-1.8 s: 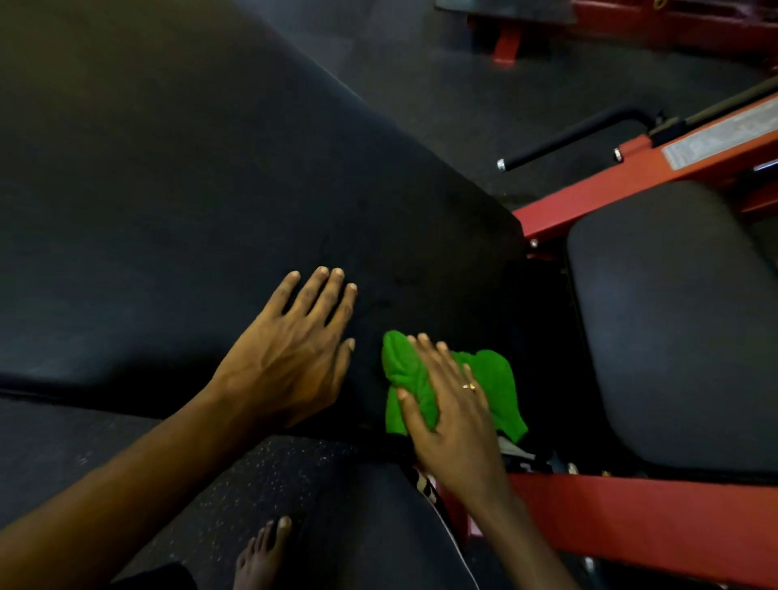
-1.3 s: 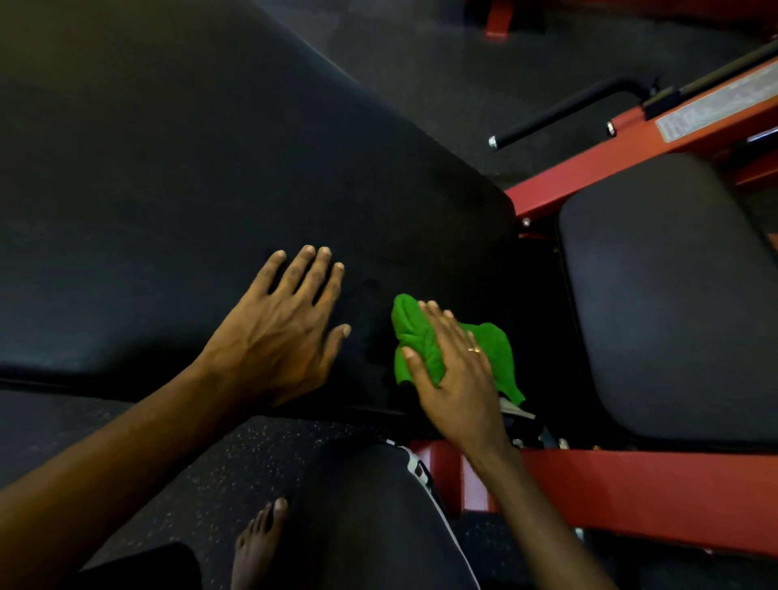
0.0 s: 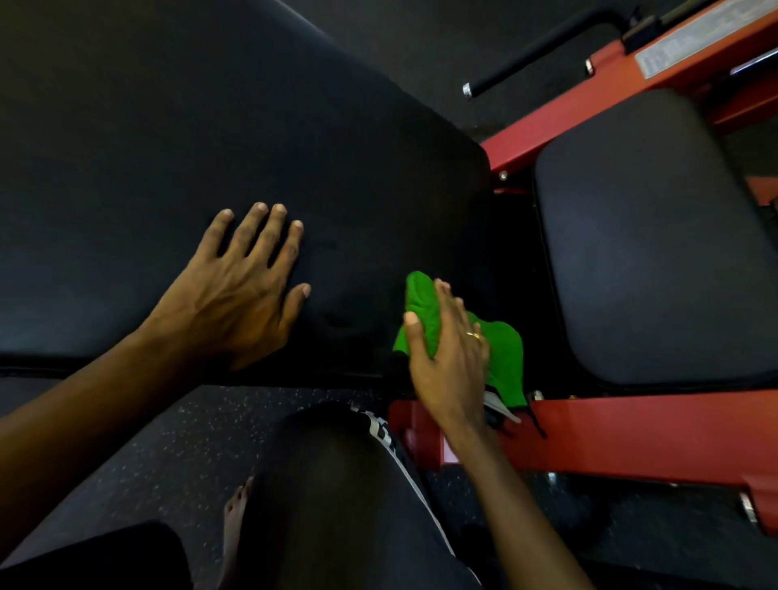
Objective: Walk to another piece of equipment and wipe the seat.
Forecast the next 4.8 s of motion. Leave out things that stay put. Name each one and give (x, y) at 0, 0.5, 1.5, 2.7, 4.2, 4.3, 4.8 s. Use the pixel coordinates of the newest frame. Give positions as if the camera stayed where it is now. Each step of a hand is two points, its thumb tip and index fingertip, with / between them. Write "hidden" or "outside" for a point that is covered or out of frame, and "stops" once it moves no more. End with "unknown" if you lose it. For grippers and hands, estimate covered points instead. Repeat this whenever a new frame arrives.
green cleaning cloth: (464, 343) (483, 341) (401, 364) (475, 322) (498, 239) (487, 263) (483, 263)
left hand: (301, 282)/(282, 222) (329, 283)/(321, 227) (352, 269)/(357, 228) (366, 280)/(354, 227) (404, 270)/(404, 221) stops
right hand: (411, 317)/(441, 279) (442, 308)/(456, 278) (336, 358)/(343, 315) (431, 305)/(450, 275) (465, 204)/(484, 196) (443, 235)/(463, 219) (431, 239)/(457, 215)

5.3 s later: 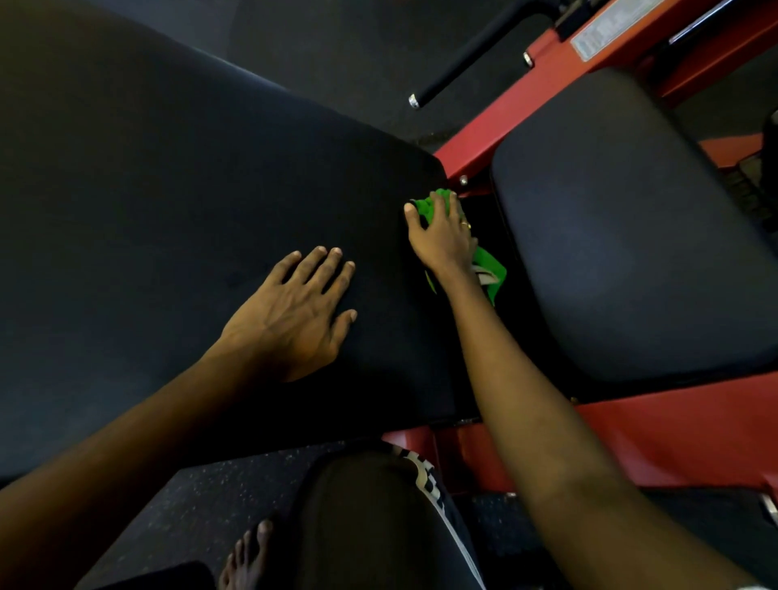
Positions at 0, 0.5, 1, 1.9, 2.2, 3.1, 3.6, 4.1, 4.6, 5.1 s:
green cleaning cloth: (457, 246) (473, 303) (468, 343) (484, 337) (428, 349) (305, 344) (271, 334) (245, 292) (264, 237) (323, 358)
left hand: (357, 305)/(354, 251) (356, 304)/(352, 251) (356, 304)/(352, 251) (345, 303)/(342, 255) (279, 296)/(274, 236) (192, 309)/(212, 256) (164, 293)/(192, 240) (152, 279)/(170, 215) (148, 278)/(169, 215) (149, 351)/(192, 286)
right hand: (410, 212)/(435, 198) (423, 258)/(451, 246) (420, 294)/(450, 276) (438, 288)/(466, 275) (369, 311)/(396, 280) (224, 337)/(273, 293) (208, 314)/(263, 280) (184, 270)/(241, 246) (216, 231)/(253, 210) (283, 330)/(329, 310)

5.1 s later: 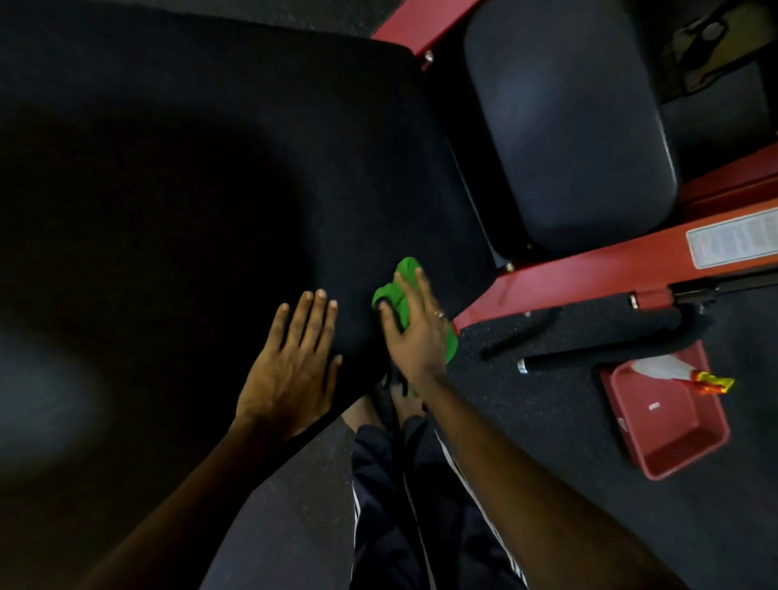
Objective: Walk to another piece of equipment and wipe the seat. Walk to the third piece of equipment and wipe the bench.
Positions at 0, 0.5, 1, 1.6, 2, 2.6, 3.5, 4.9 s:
green cleaning cloth: (415, 310) (386, 374) (354, 413) (267, 487) (208, 548) (158, 575) (327, 425) hidden
left hand: (337, 353)/(324, 300) (338, 354)/(323, 300) (341, 382)/(363, 336) (320, 377)/(348, 341) (281, 391)/(316, 353) (249, 419)/(287, 370) (241, 406)/(273, 360) unknown
right hand: (384, 302)/(399, 272) (361, 363)/(386, 334) (343, 398)/(377, 373) (234, 475)/(295, 439) (150, 526)/(220, 475) (128, 547)/(202, 497) (282, 392)/(310, 361) unknown

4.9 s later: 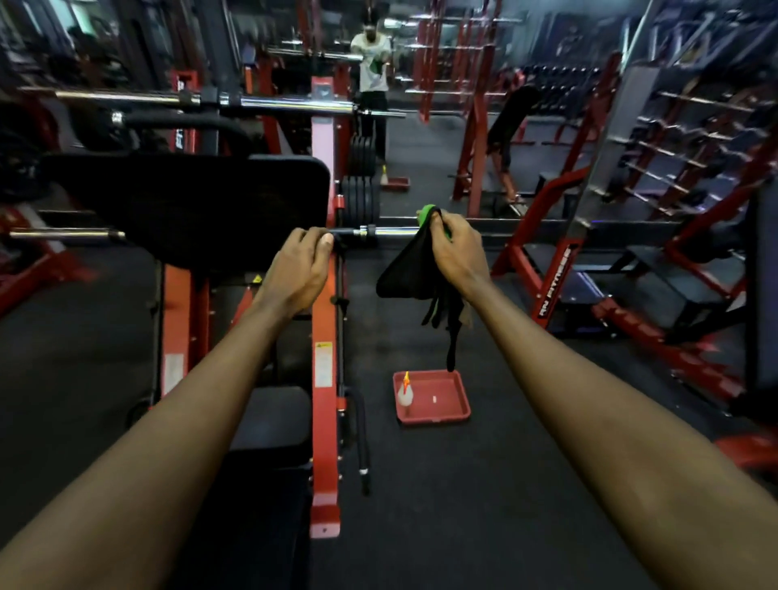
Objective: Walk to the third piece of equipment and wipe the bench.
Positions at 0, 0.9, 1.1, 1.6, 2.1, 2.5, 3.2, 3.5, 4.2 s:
green cleaning cloth: (423, 268) outside outside outside outside outside outside outside outside
left hand: (327, 238)/(330, 236) (681, 235)/(662, 242) outside outside outside outside outside outside outside
right hand: (437, 219)/(427, 225) outside outside outside outside outside outside outside outside

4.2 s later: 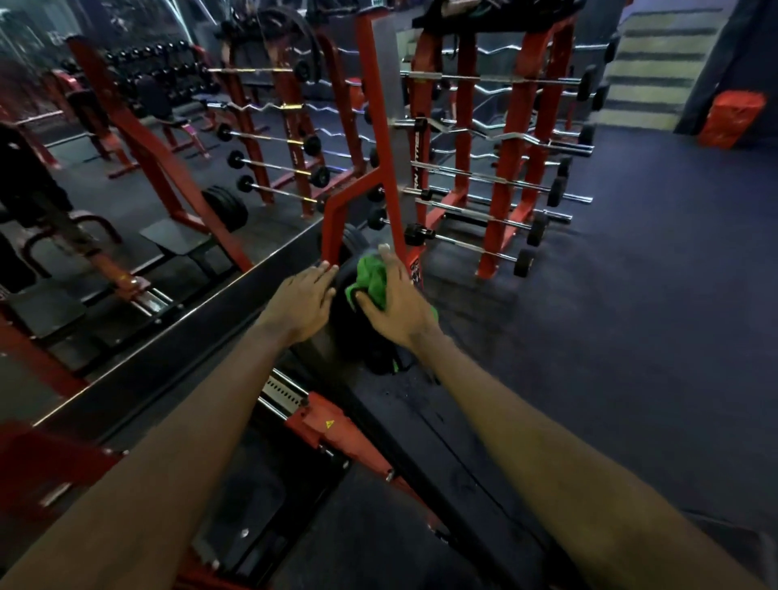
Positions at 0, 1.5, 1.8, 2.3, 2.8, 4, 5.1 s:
green cleaning cloth: (382, 302) (391, 303) (386, 291) (356, 317) (336, 351) (392, 362) (422, 309)
left hand: (330, 294)/(329, 273) (331, 293)/(330, 270) (327, 288)/(329, 269) (299, 262)/(341, 269) (354, 282)/(376, 266) (365, 303)/(385, 272) (364, 299)/(376, 265)
right hand: (357, 300)/(378, 260) (357, 299)/(366, 267) (349, 286)/(359, 258) (321, 312)/(334, 278) (297, 342)/(317, 303) (369, 332)/(395, 312) (402, 271)/(417, 259)

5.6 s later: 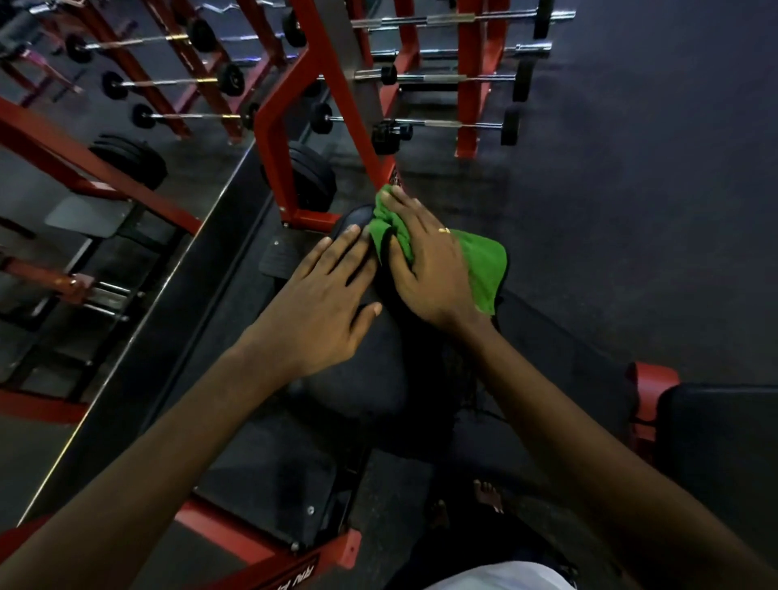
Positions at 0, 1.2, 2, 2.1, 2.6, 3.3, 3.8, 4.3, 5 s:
green cleaning cloth: (438, 253) (447, 371) (438, 389) (454, 397) (448, 429) (447, 431) (462, 405) (458, 372) (481, 285)
left hand: (374, 303)/(369, 247) (377, 303)/(374, 241) (376, 301)/(376, 242) (375, 301)/(376, 241) (378, 300)/(380, 241) (380, 301)/(382, 241) (383, 300)/(384, 239) (394, 282)/(392, 235) (400, 285)/(395, 229)
right hand: (396, 240)/(394, 200) (405, 372)/(411, 320) (383, 384)/(410, 330) (402, 386)/(426, 337) (399, 411)/(420, 368) (406, 404)/(411, 370) (426, 346)/(439, 319) (401, 339)/(423, 304) (427, 252)/(436, 227)

